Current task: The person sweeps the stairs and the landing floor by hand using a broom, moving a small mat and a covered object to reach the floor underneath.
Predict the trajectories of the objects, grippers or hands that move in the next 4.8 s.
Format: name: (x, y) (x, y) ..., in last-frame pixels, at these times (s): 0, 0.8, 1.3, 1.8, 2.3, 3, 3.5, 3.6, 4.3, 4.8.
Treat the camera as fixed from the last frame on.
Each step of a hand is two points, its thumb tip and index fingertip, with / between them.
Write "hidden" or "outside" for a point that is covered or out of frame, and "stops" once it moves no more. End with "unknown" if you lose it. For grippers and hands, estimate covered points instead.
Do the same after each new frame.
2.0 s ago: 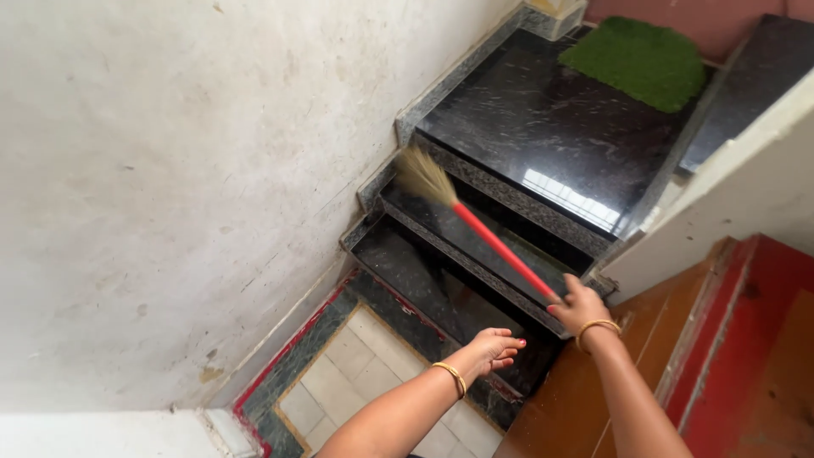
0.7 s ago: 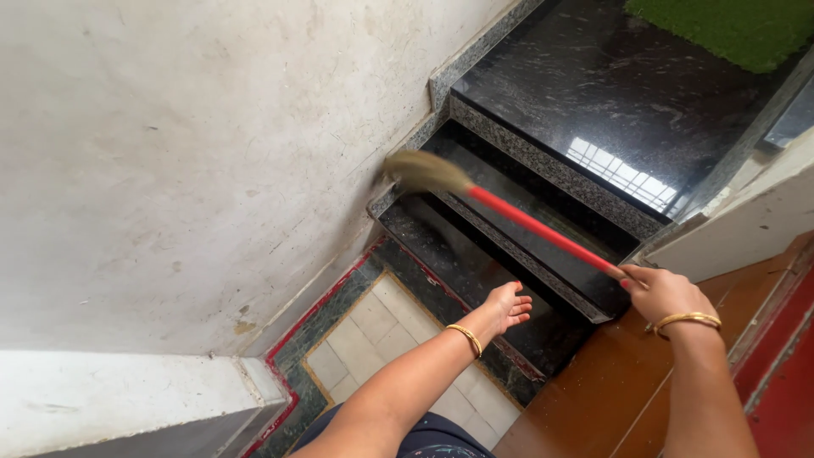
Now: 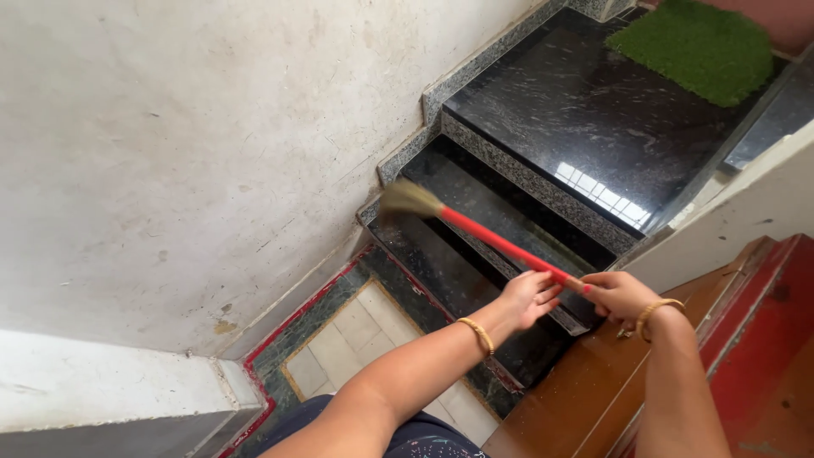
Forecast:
grass broom with red handle: (480, 233) (492, 212) (501, 208) (503, 201) (459, 246) (514, 264) (454, 246) (476, 249) (435, 250) (472, 309)
left hand: (549, 272)/(556, 273) (543, 281)/(560, 289) (533, 279)/(540, 284) (506, 287)/(514, 294) (465, 283)/(486, 313) (516, 326)/(514, 332) (472, 304)/(473, 314) (480, 315)/(479, 323) (434, 305)/(437, 314) (430, 347)/(426, 351)
right hand: (583, 289)/(577, 283) (560, 284)/(570, 270) (568, 278)/(573, 274) (582, 273)/(586, 266) (522, 316)/(521, 317) (504, 369)/(496, 373) (479, 347)/(475, 356) (477, 357)/(471, 363) (426, 352)/(424, 359) (398, 371)/(389, 380)

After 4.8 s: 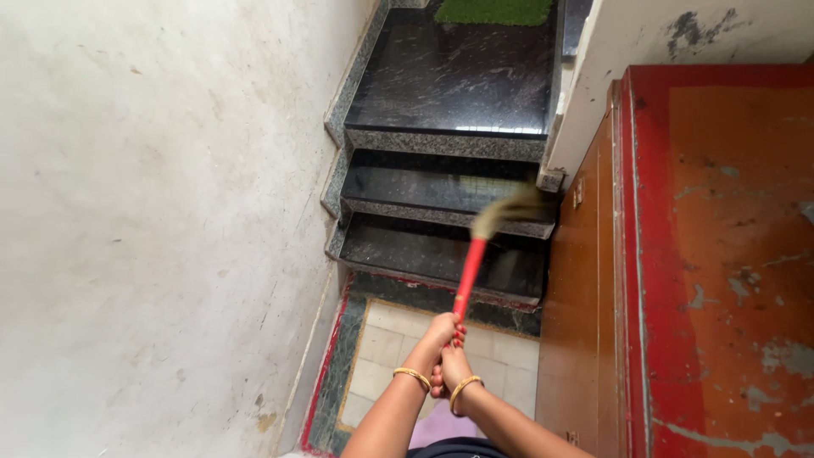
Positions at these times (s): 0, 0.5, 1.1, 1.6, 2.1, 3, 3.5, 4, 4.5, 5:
grass broom with red handle: (473, 261) (467, 263) (436, 293) (425, 334) (481, 323) (419, 255) (436, 221) (425, 216) (400, 223) (403, 201)
left hand: (461, 314)/(460, 319) (459, 319)/(460, 324) (441, 350)/(442, 350) (439, 376)/(439, 380) (471, 370)/(469, 375) (460, 284)/(468, 279) (444, 285)/(444, 280) (450, 279)/(445, 274) (465, 249)/(472, 259) (483, 230)/(487, 225)
right hand: (444, 347)/(441, 359) (442, 357)/(442, 362) (430, 397)/(421, 408) (424, 404)/(421, 419) (443, 396)/(438, 413) (502, 301)/(515, 304) (509, 240)/(514, 238) (503, 226)/(510, 220) (484, 230)/(494, 227) (493, 209)/(497, 205)

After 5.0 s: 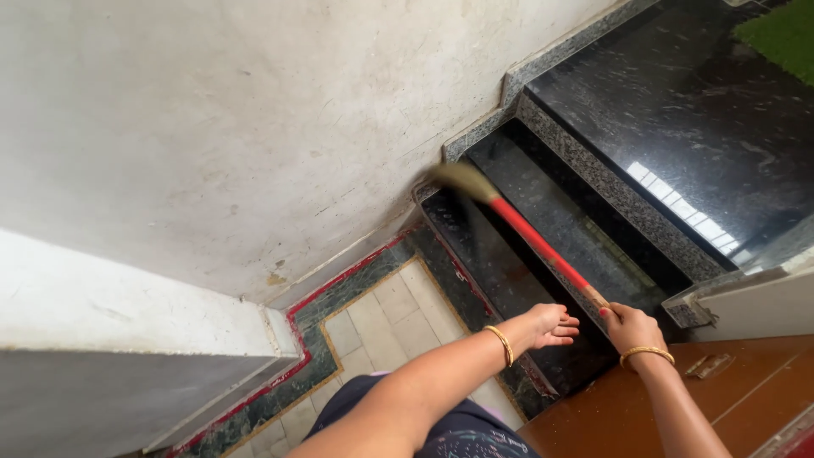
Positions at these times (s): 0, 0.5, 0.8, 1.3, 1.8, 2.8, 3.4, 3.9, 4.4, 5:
grass broom with red handle: (520, 226) (546, 226) (510, 261) (499, 270) (458, 267) (503, 251) (516, 259) (484, 260) (477, 271) (484, 277)
left hand: (566, 313)/(569, 309) (557, 309)/(557, 310) (552, 308)/(549, 310) (537, 317)/(532, 317) (504, 280)/(516, 282) (563, 286)/(560, 288) (561, 304)/(569, 306) (550, 318)/(537, 302) (507, 307)/(493, 290) (492, 299)/(486, 308)
right hand: (606, 312)/(609, 309) (619, 305)/(628, 304) (609, 315)/(614, 315) (575, 329)/(578, 323) (584, 329)/(586, 327) (595, 334)/(602, 333) (611, 335)/(612, 328) (606, 325)/(601, 314) (581, 331)/(585, 328) (566, 365)/(573, 375)

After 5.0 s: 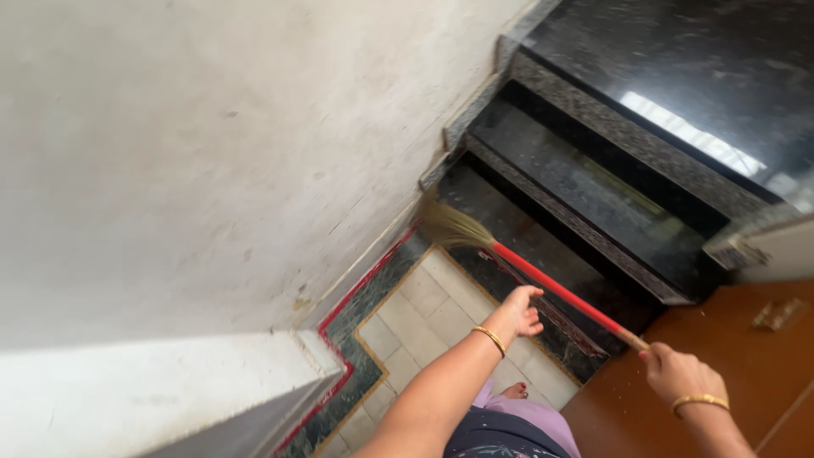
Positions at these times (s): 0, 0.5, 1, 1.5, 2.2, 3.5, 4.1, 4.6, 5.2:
grass broom with red handle: (528, 270) (506, 272) (533, 279) (588, 270) (787, 318) outside outside outside outside
left hand: (542, 290)/(535, 299) (589, 328)/(596, 337) (556, 317)/(564, 332) (584, 292)/(591, 311) (675, 334)/(659, 311) (744, 321)/(760, 286) (766, 299)/(760, 270) outside (796, 280)/(782, 249)
right hand: (642, 353)/(651, 361) (604, 364)/(606, 357) (591, 363)/(582, 356) outside/(629, 447) outside outside outside unknown

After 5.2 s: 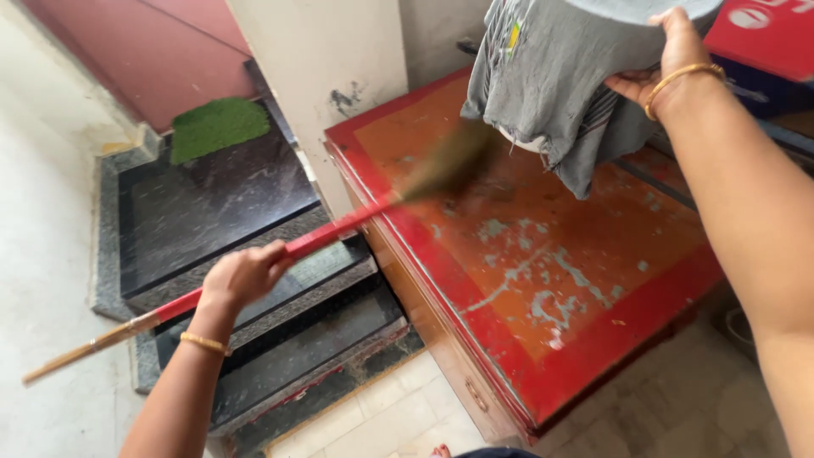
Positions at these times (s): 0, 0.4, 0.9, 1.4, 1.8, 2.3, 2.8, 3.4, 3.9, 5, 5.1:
grass broom with red handle: (341, 226) (371, 285) (389, 317) (422, 402) outside outside outside outside outside outside outside
bucket covered with grey cloth: (582, 70) (502, 61) (466, 134) stops
left hand: (292, 260)/(282, 253) (296, 319)/(291, 297) (323, 352)/(291, 351) outside outside outside outside outside outside outside outside
right hand: (656, 14)/(639, 36) (535, 23)/(540, 36) (500, 133)/(516, 125) (490, 329)/(487, 320) outside/(490, 427) outside outside outside outside outside outside

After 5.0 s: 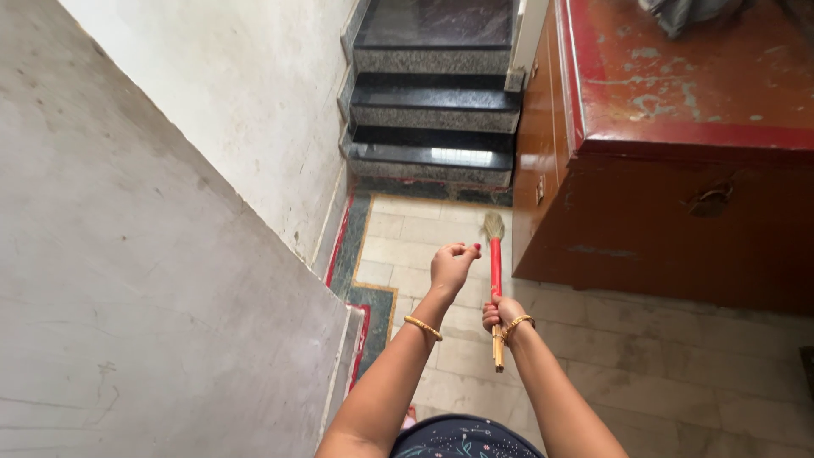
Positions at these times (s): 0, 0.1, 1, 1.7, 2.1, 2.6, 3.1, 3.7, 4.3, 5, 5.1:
grass broom with red handle: (496, 265) (497, 258) (499, 230) (441, 203) (472, 203) (445, 154) (436, 143) (426, 133) (413, 150) (403, 178) (402, 173)
left hand: (478, 249)/(475, 253) (486, 257)/(482, 255) (473, 260)/(467, 244) (446, 220)/(441, 214) (439, 201)/(439, 200) (435, 187)/(430, 181) (425, 171)/(428, 172) (440, 178)/(432, 170) (446, 184)/(434, 174) (437, 196)/(426, 181) (435, 196)/(423, 182)
right hand: (494, 293)/(490, 302) (493, 291)/(492, 299) (499, 289)/(500, 297) (472, 239)/(478, 242) (476, 226)/(484, 240) (489, 180)/(492, 181) (478, 158)/(483, 159) (459, 143)/(459, 142) (456, 137)/(453, 141) (450, 156)/(441, 160) (443, 135)/(437, 142)

